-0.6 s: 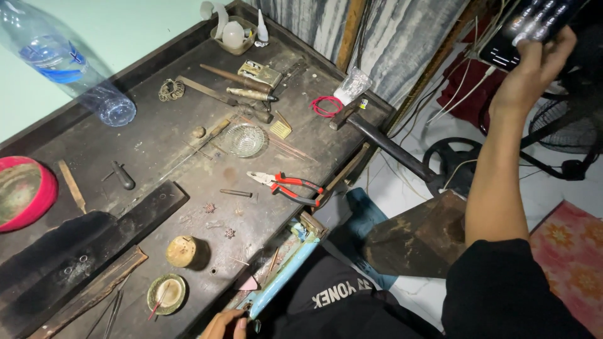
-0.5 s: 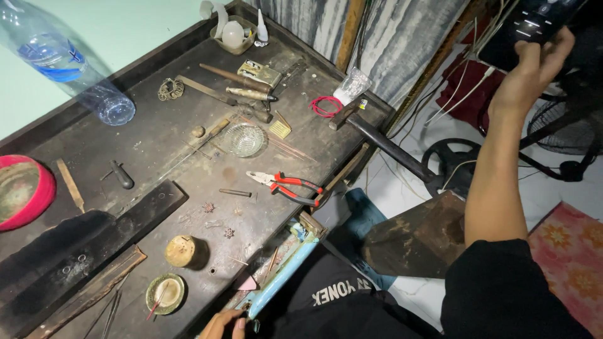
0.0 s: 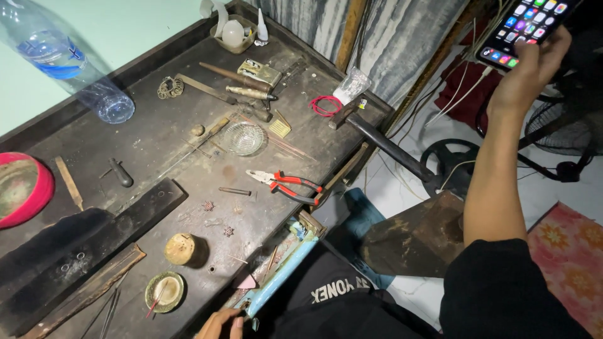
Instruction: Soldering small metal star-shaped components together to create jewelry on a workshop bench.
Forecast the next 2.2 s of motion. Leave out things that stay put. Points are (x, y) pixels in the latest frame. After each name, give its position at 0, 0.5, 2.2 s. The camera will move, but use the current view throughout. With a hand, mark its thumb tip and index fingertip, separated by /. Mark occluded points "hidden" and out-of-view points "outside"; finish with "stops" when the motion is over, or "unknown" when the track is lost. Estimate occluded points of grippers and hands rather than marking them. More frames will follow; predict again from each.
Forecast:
light blue workbench drawer: (277, 266) (276, 265) (287, 284)
left hand: (239, 317)/(240, 309) (237, 317)/(239, 309) (282, 334)/(272, 326)
right hand: (525, 43)/(542, 25) (527, 29)/(540, 33) (514, 46)/(538, 27)

